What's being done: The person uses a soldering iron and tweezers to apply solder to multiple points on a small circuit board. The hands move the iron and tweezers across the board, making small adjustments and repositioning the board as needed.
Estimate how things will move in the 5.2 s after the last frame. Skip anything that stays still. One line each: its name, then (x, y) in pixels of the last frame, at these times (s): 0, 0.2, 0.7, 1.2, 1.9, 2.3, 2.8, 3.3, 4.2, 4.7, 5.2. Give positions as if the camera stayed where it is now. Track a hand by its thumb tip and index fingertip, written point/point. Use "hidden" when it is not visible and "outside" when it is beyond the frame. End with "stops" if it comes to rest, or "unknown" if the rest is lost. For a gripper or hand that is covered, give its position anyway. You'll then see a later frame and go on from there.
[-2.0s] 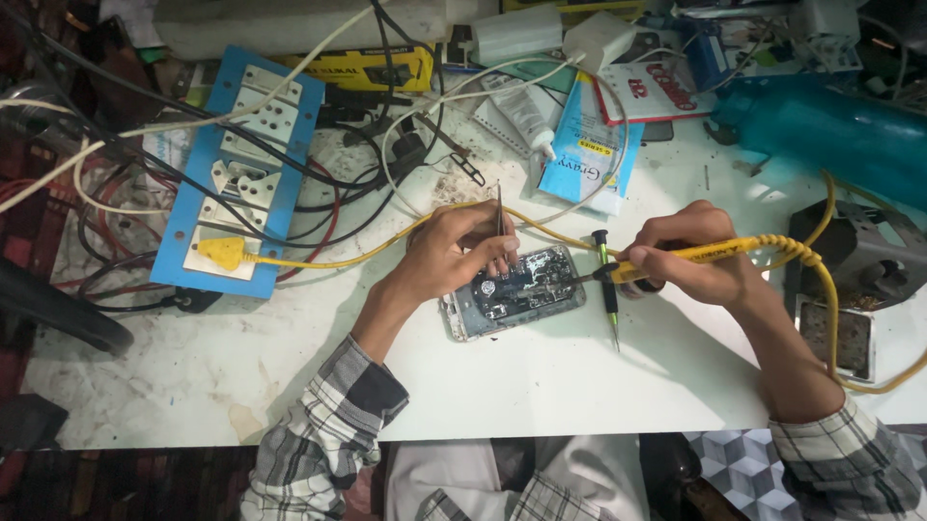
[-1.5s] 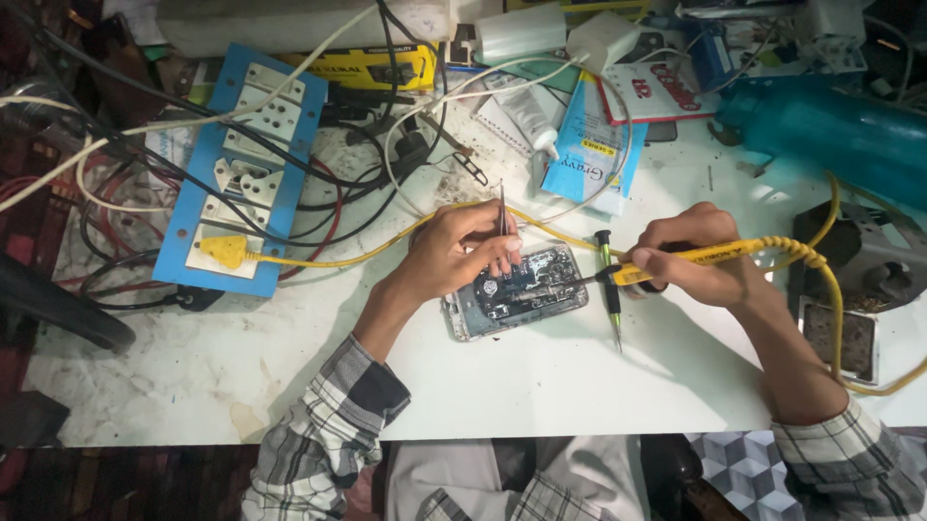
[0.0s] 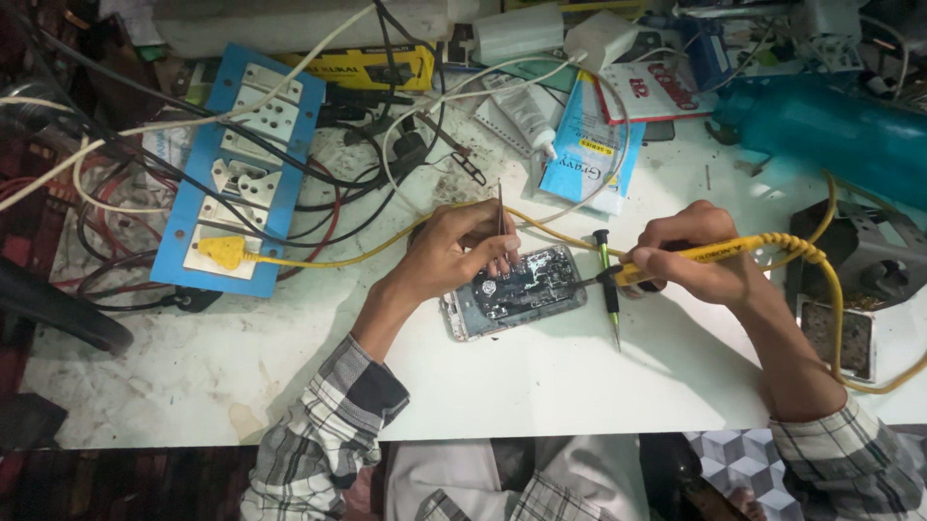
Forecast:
yellow soldering iron: (681, 259) (680, 258) (673, 259) (673, 260) (667, 266) stops
right hand: (644, 256)/(646, 272) (640, 254)/(648, 275) (636, 253)/(639, 269) (634, 256)/(636, 272) (631, 261)/(630, 278) (629, 259)/(633, 276) (631, 261)/(627, 276) (630, 259)/(633, 275) (626, 257)/(630, 276) stops

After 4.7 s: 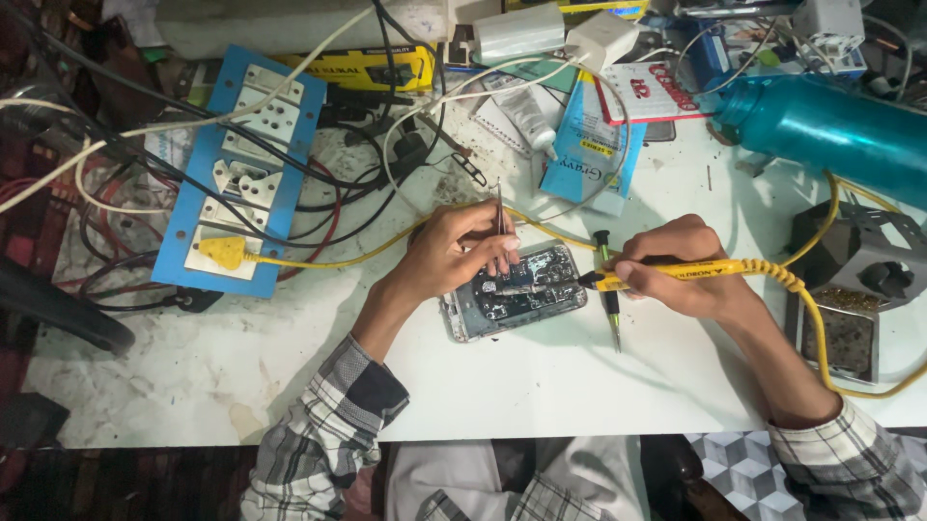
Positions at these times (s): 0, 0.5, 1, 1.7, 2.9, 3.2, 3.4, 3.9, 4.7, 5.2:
yellow soldering iron: (662, 272) (661, 269) (666, 271) (672, 267) (675, 269) (673, 268) (664, 274) (672, 264) (674, 264) (682, 262)
right hand: (624, 267)/(628, 280) (624, 262)/(624, 275) (628, 267)/(635, 280) (636, 265)/(640, 276) (634, 266)/(640, 277) (632, 267)/(640, 280) (625, 275)/(636, 288) (637, 258)/(636, 273) (636, 261)/(643, 276) (638, 259)/(646, 274)

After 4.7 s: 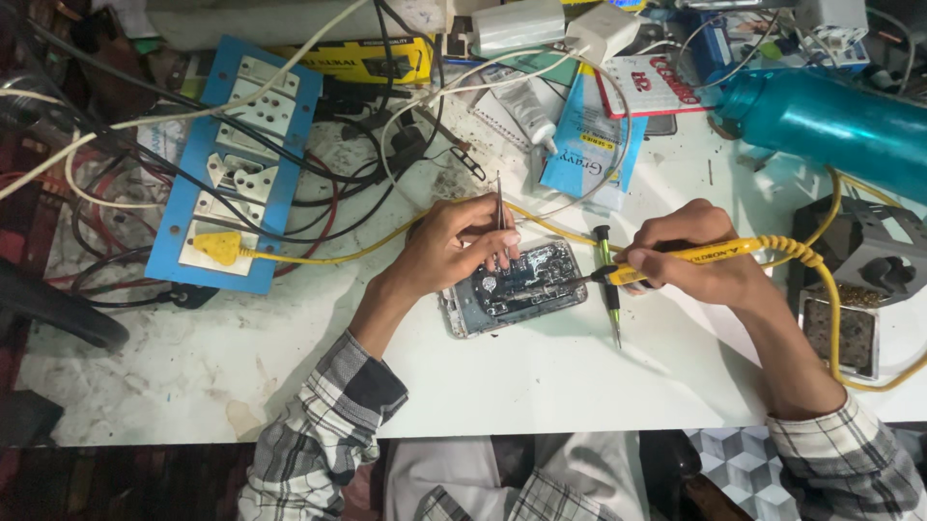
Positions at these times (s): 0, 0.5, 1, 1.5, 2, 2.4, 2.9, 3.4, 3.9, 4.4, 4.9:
yellow soldering iron: (675, 259) (683, 256) (684, 257) (685, 254) (682, 252) (683, 257) (681, 256) (686, 256) (677, 258) (686, 256) (707, 248)
right hand: (637, 256)/(643, 271) (638, 254)/(647, 269) (644, 253)/(650, 268) (646, 250)/(649, 271) (654, 248)/(644, 271) (645, 256)/(638, 270) (645, 252)/(649, 273) (644, 253)/(647, 270) (636, 257)/(648, 274) (638, 253)/(647, 268) (670, 245)/(671, 259)

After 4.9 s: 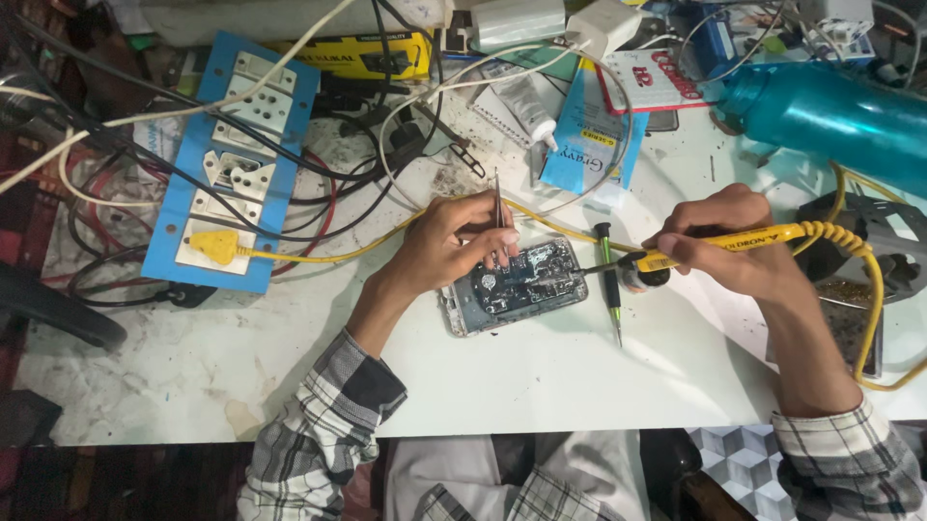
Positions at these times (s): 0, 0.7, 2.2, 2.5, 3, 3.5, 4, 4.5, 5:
yellow soldering iron: (710, 246) (717, 249) (722, 251) (721, 266) (722, 312) (695, 346) (711, 330) (708, 319) (708, 315)
right hand: (672, 243)/(673, 257) (677, 243)/(671, 256) (678, 245)/(675, 256) (672, 279)/(665, 270) (667, 296)/(665, 303) (671, 319)/(668, 331) (671, 315)/(669, 306) (677, 302)/(668, 309) (668, 316)/(665, 303)

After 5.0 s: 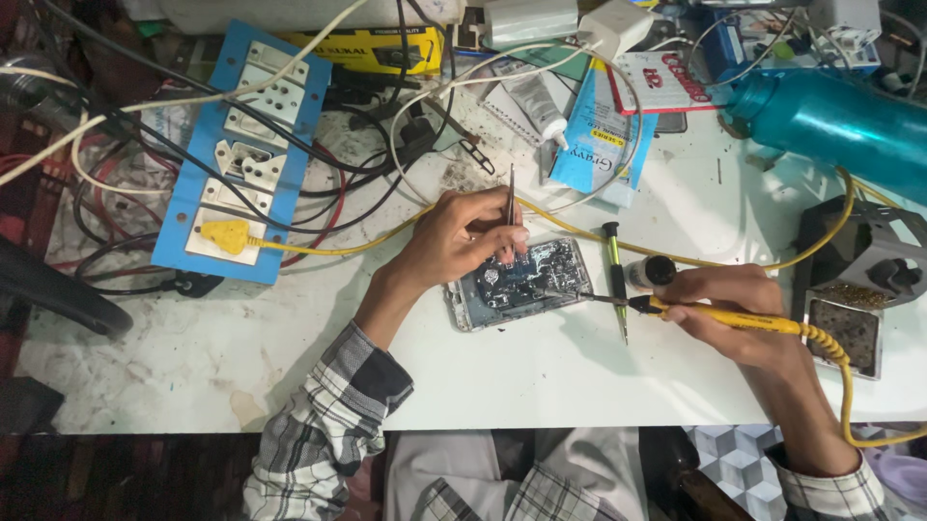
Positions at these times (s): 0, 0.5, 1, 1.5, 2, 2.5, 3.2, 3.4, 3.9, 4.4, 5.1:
yellow soldering iron: (713, 316) (708, 311) (711, 319) (712, 318) (710, 333) (708, 331) (704, 326) (704, 325) (709, 316) (707, 327) (704, 343)
right hand: (673, 316)/(670, 303) (686, 289)/(676, 311) (673, 316)/(672, 304) (680, 306)/(671, 303) (666, 323)/(665, 313) (671, 319)/(672, 318) (663, 333)/(665, 314) (672, 314)/(671, 314) (664, 317)/(668, 304) (673, 306)/(671, 314) (656, 329)/(657, 323)

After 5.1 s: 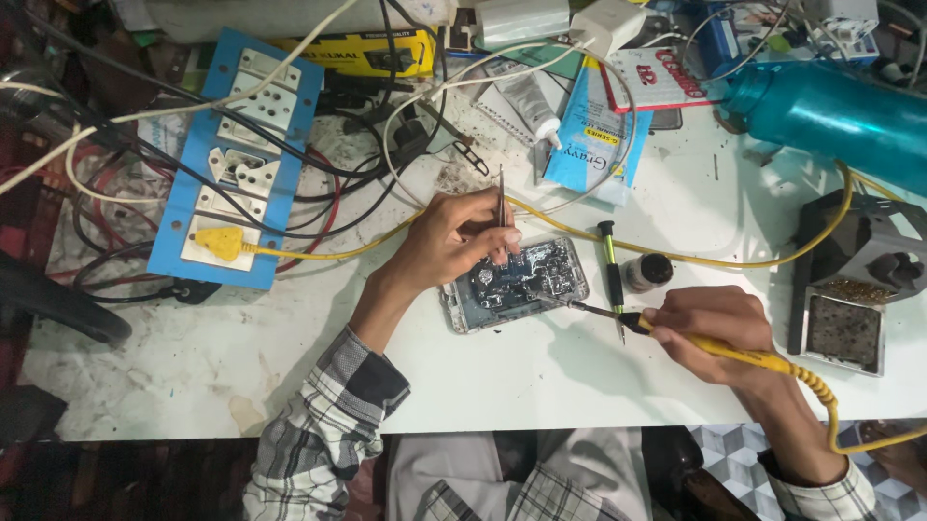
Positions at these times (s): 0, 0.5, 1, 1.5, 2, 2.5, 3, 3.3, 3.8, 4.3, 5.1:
yellow soldering iron: (701, 342) (697, 340) (702, 344) (691, 361) (694, 366) (691, 378) (663, 409) (677, 385) (717, 289) (743, 243) (722, 249)
left hand: (517, 233)/(513, 234) (516, 232)/(513, 231) (515, 231)/(510, 233) (516, 232)/(512, 233) (516, 232)/(512, 228) (514, 231)/(511, 229) (516, 231)/(514, 231) (514, 231)/(511, 231) (513, 228)/(512, 226) (511, 225)/(512, 226) (507, 215)/(503, 216)
right hand: (653, 329)/(654, 322) (654, 319)/(660, 321) (661, 323)/(663, 320) (648, 337)/(650, 331) (656, 343)/(654, 332) (655, 348)/(655, 348) (637, 373)/(635, 366) (641, 342)/(647, 357) (675, 272)/(671, 269) (700, 260)/(696, 234) (679, 238)/(673, 246)

